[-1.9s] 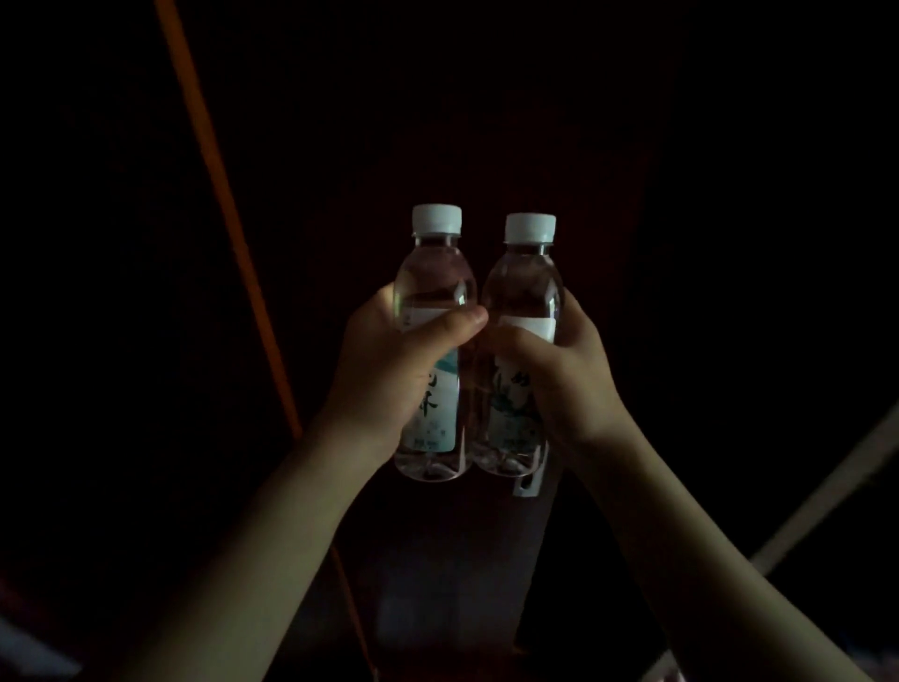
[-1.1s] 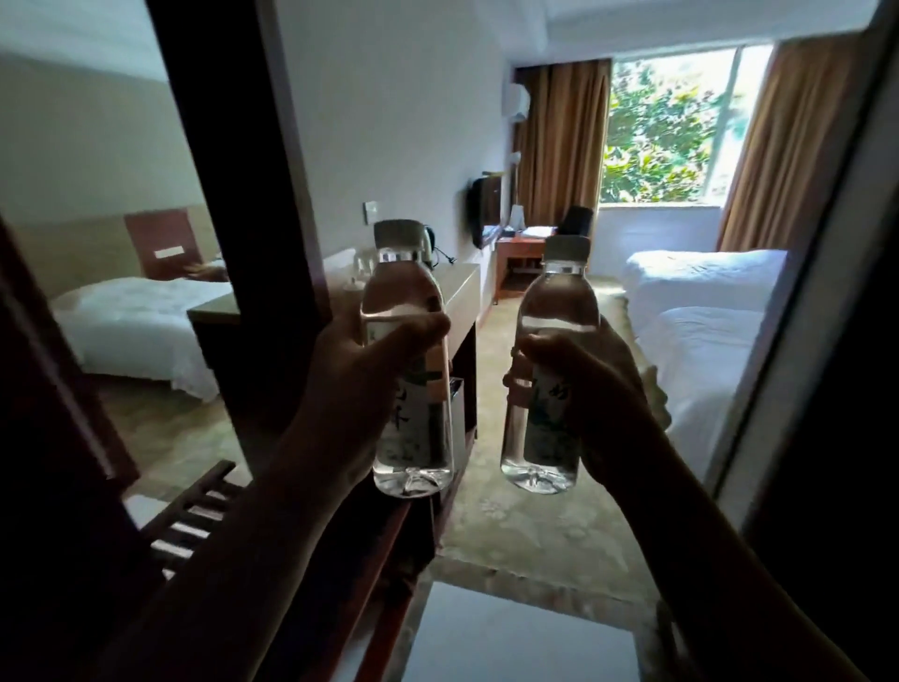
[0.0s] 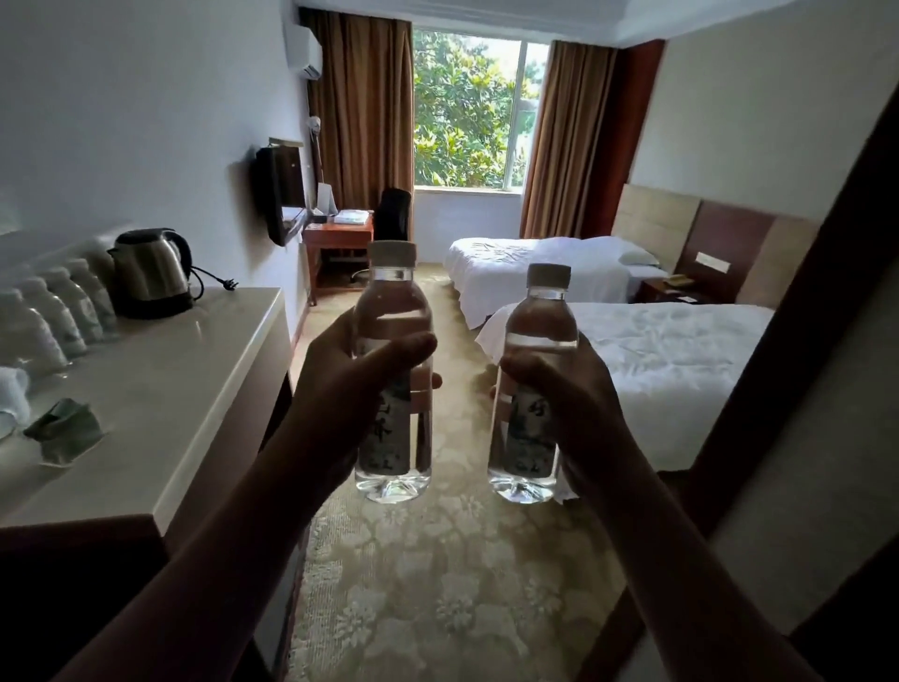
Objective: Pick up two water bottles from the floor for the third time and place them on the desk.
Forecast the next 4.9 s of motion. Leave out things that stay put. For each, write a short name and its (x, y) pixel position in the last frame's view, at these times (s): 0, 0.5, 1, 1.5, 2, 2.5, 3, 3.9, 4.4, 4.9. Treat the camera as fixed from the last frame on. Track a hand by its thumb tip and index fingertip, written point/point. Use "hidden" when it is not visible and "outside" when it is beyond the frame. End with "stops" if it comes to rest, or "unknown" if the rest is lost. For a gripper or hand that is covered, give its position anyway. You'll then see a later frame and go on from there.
clear water bottle with white cap: (393, 377) (447, 251) (412, 213) (404, 186) (422, 176) (409, 172) (404, 167) (387, 162) (382, 158) (366, 160)
clear water bottle with white cap: (535, 387) (502, 260) (458, 220) (440, 193) (449, 177) (429, 173) (422, 168) (401, 164) (395, 162) (376, 161)
left hand: (431, 342)/(418, 312) (465, 235)/(463, 222) (422, 199)/(420, 193) (411, 177)/(411, 172) (428, 167)/(425, 164) (414, 166)/(412, 161) (408, 162)/(407, 159) (390, 159)/(390, 156) (384, 157)/(385, 154) (369, 157)/(365, 157)
right hand: (502, 358)/(514, 332) (488, 242)/(490, 237) (448, 209)/(450, 204) (433, 185)/(435, 182) (444, 171)/(444, 168) (424, 168)/(424, 168) (418, 163)/(418, 163) (398, 162)/(398, 160) (392, 160)/(392, 158) (374, 160)/(372, 158)

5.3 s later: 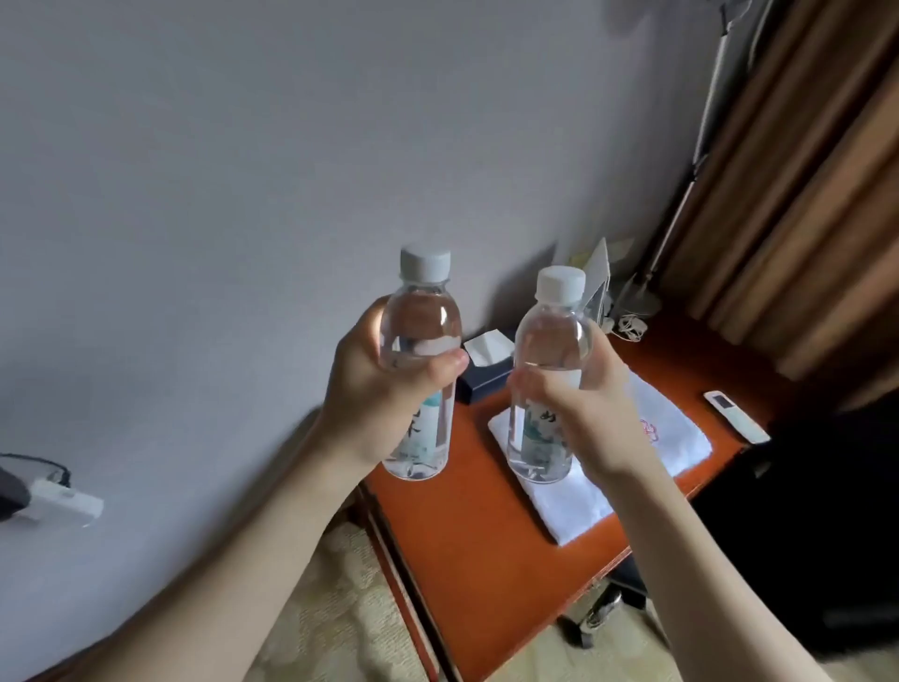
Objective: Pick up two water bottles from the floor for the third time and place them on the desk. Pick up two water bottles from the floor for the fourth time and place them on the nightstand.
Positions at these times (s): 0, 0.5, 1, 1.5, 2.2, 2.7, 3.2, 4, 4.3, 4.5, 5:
clear water bottle with white cap: (420, 368) (427, 420) (420, 460) (419, 479) (387, 431) (384, 427) (386, 425) (387, 408) hidden hidden hidden
clear water bottle with white cap: (548, 377) (474, 409) (452, 454) (452, 476) (416, 421) (414, 421) (417, 417) (410, 405) hidden hidden hidden
left hand: (458, 353)/(440, 318) (453, 423)/(427, 398) (440, 470)/(414, 448) (438, 492)/(416, 461) (407, 448)/(385, 436) (405, 447)/(384, 438) (404, 445)/(384, 435) (263, 427)/(252, 417) outside unknown
right hand: (515, 382)/(528, 333) (465, 426)/(462, 397) (443, 473)/(444, 439) (439, 488)/(437, 458) (415, 449)/(410, 421) (413, 449)/(407, 421) (408, 446)/(408, 422) (351, 364)/(350, 347) (28, 470)/(11, 447) unknown

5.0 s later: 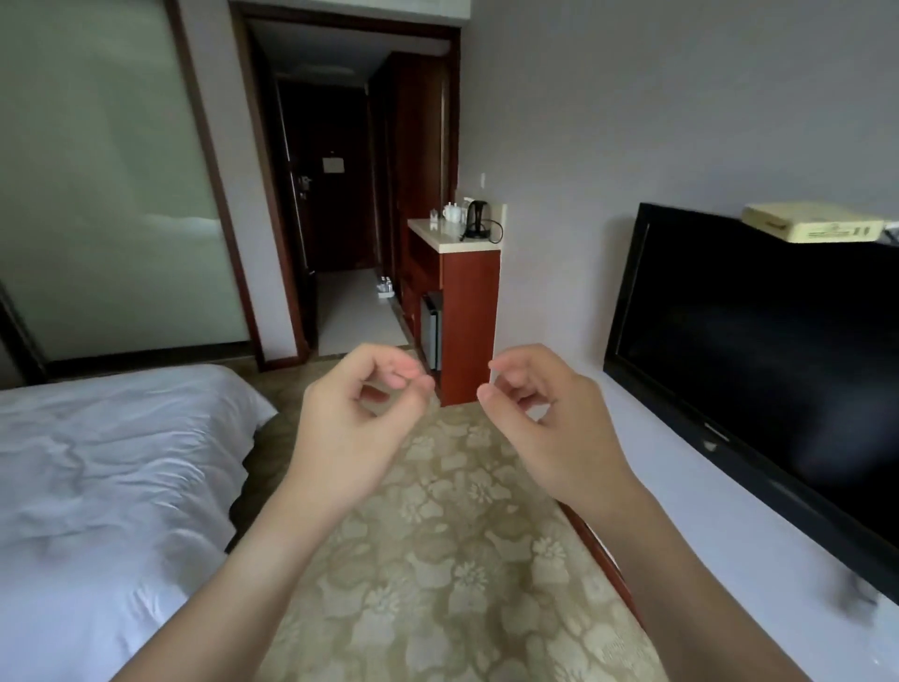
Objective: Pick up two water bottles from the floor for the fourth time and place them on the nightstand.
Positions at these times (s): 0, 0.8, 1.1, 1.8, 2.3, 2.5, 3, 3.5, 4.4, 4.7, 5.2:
left hand: (426, 383)/(419, 378) (350, 241)/(346, 240) (335, 227)/(333, 224) (346, 202)/(345, 199) (341, 190)/(340, 188) (336, 188)/(335, 186) (344, 181)/(343, 179) (343, 174)/(342, 173) (336, 170)/(335, 169) (340, 171)/(340, 169) (342, 174)/(342, 173)
right hand: (480, 391)/(485, 376) (373, 247)/(375, 235) (357, 230)/(360, 222) (356, 200)/(358, 195) (354, 188)/(356, 184) (348, 187)/(349, 183) (355, 181)/(356, 177) (353, 175)/(353, 171) stops

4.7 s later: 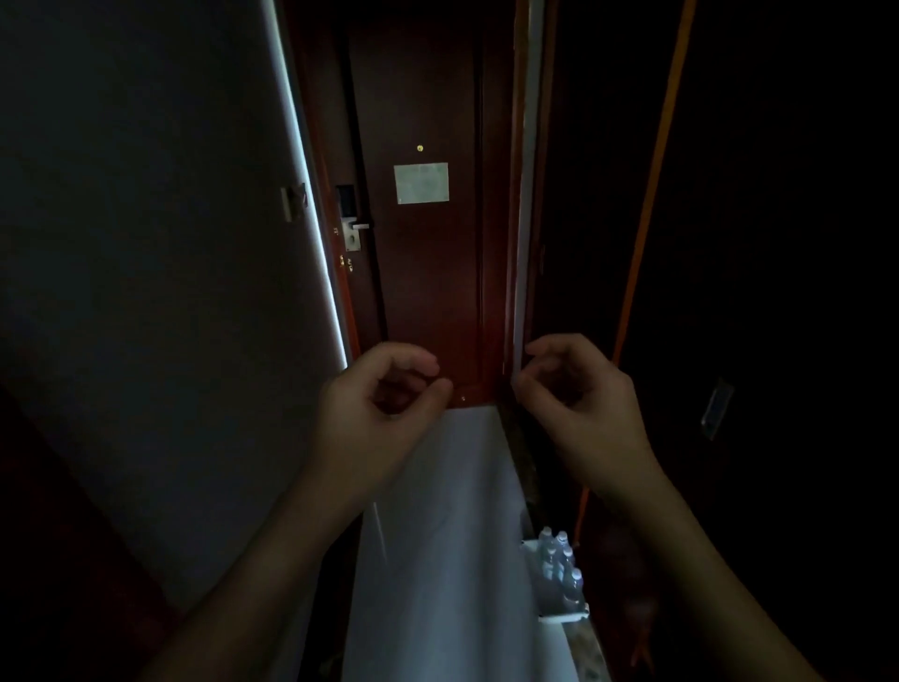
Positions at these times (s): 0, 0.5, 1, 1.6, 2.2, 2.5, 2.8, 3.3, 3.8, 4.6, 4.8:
clear water bottle with white cap: hidden hidden (545, 543) (545, 543) (545, 543) (545, 543) (546, 542) (544, 538) (566, 434) (573, 266) (557, 251)
clear water bottle with white cap: hidden hidden (550, 563) (550, 563) (550, 563) (550, 563) (551, 562) (550, 558) (588, 462) (574, 272) (561, 273)
left hand: (445, 387)/(440, 370) (449, 289)/(450, 284) (529, 314)/(531, 311) (549, 354)/(551, 358) (539, 463)/(544, 459) (537, 513)/(546, 506) (538, 545)/(553, 536) (540, 541)/(549, 535) (563, 431)/(575, 429) (567, 257)/(589, 248) (541, 235)/(580, 236)
right hand: (515, 377)/(524, 352) (474, 301)/(480, 286) (545, 313)/(554, 305) (560, 369)/(567, 365) (545, 473)/(552, 472) (539, 524)/(551, 534) (541, 548)/(557, 557) (544, 539)/(558, 546) (576, 440)/(592, 444) (560, 251)/(578, 243) (551, 245)/(572, 240)

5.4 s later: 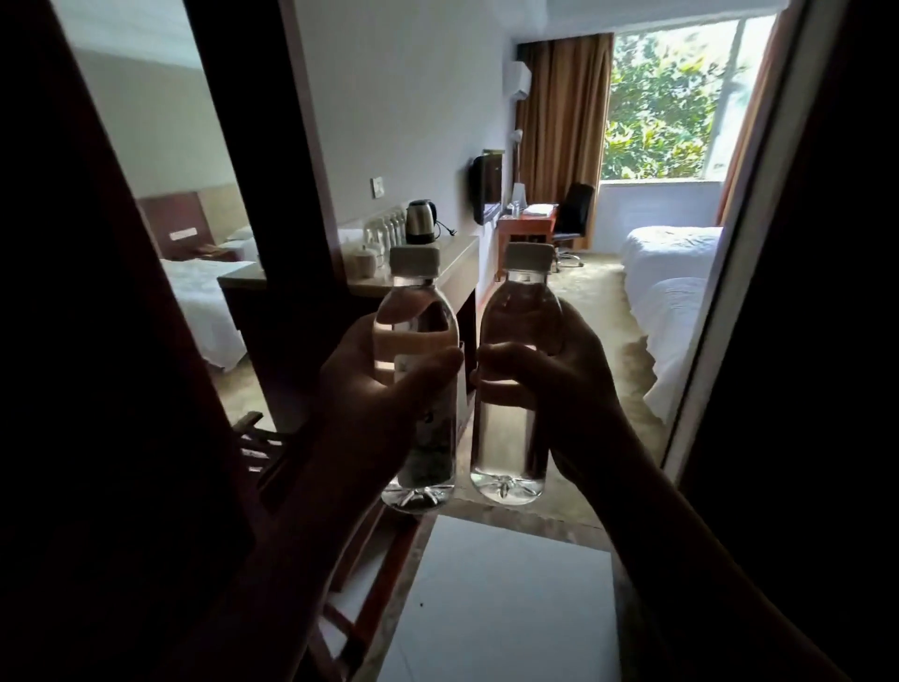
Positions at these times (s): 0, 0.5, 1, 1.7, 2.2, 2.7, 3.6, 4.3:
clear water bottle with white cap: (417, 382) (471, 272) (493, 208) (567, 183) (564, 172) (590, 169) (602, 159) (604, 155)
clear water bottle with white cap: (517, 377) (529, 260) (520, 186) (596, 168) (580, 163) (604, 163) (613, 153) (616, 149)
left hand: (459, 357)/(430, 325) (497, 267)/(482, 250) (510, 204)/(506, 197) (577, 180)/(573, 177) (573, 169)/(571, 164) (598, 166)/(595, 162) (608, 155)/(607, 153) (609, 152)/(606, 151)
right hand: (478, 355)/(491, 310) (511, 271)/(531, 243) (526, 201)/(542, 183) (592, 177)/(603, 167) (580, 169)/(588, 164) (601, 170)/(609, 163) (613, 158)/(618, 152) (614, 153)/(618, 149)

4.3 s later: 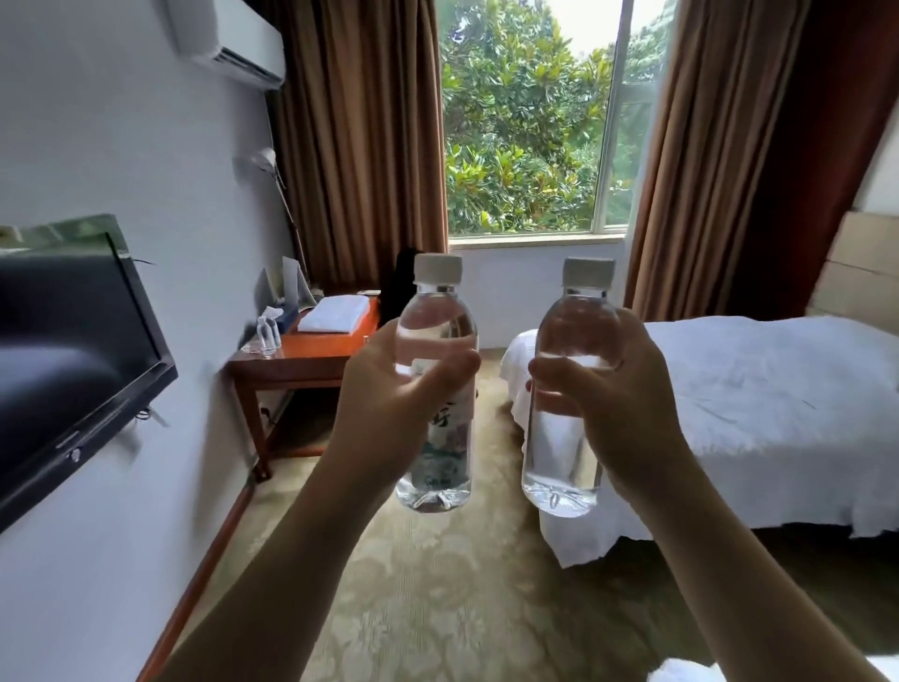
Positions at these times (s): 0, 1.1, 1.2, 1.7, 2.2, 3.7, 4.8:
clear water bottle with white cap: (435, 387) (683, 262) (706, 261) (803, 242) outside outside outside
clear water bottle with white cap: (573, 391) (736, 265) (757, 262) (851, 254) outside outside outside
left hand: (479, 362)/(456, 324) (703, 249)/(717, 239) (725, 250)/(740, 241) (828, 233)/(836, 223) outside outside outside
right hand: (527, 360)/(552, 312) (722, 249)/(755, 237) (743, 251)/(771, 238) (844, 241)/(870, 226) outside outside outside

